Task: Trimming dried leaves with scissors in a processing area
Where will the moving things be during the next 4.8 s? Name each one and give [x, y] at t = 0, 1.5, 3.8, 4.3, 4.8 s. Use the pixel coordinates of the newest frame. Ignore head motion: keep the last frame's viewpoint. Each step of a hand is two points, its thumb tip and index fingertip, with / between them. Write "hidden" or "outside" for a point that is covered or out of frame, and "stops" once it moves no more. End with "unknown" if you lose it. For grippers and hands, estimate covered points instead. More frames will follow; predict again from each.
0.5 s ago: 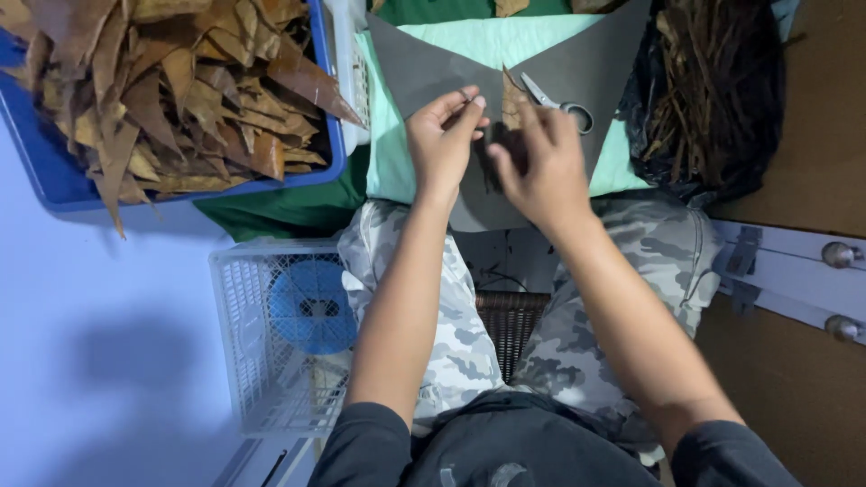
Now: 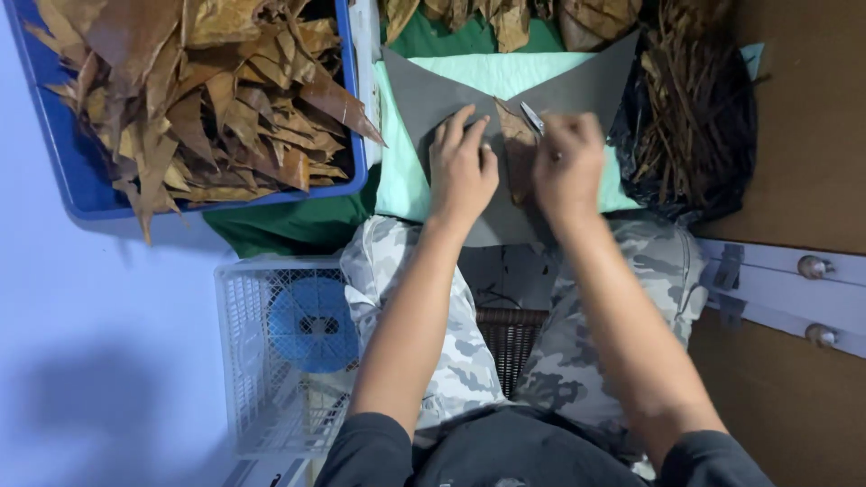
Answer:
brown dried leaf piece: [517, 149] [504, 143] hidden hidden [485, 156]
left hand: [484, 145]/[487, 120] [476, 146]/[499, 115] [515, 163]/[516, 112] [513, 167]/[513, 122] [513, 184]/[507, 169]
right hand: [548, 136]/[540, 131] [499, 195]/[492, 147] unknown

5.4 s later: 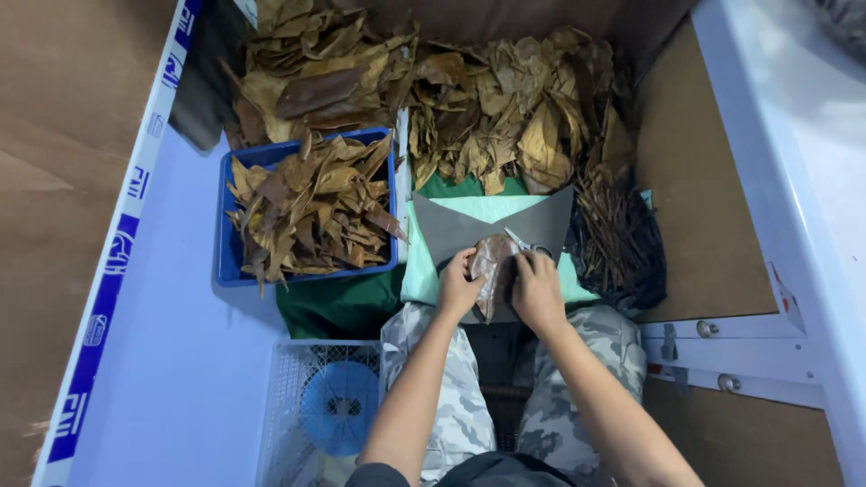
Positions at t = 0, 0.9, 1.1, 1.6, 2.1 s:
dark-handled scissors: [526, 248] [526, 248] [526, 248] [529, 249] [537, 262]
brown dried leaf piece: [490, 268] [473, 260] [477, 262] [464, 268] [452, 274]
left hand: [484, 276]/[472, 250] [484, 290]/[491, 286] [501, 306]/[504, 296] [496, 296]/[494, 286] [506, 286]/[504, 284]
right hand: [518, 283]/[514, 254] [499, 267]/[499, 260] [499, 271]/[496, 263] [527, 267]/[526, 250] [540, 280]/[551, 266]

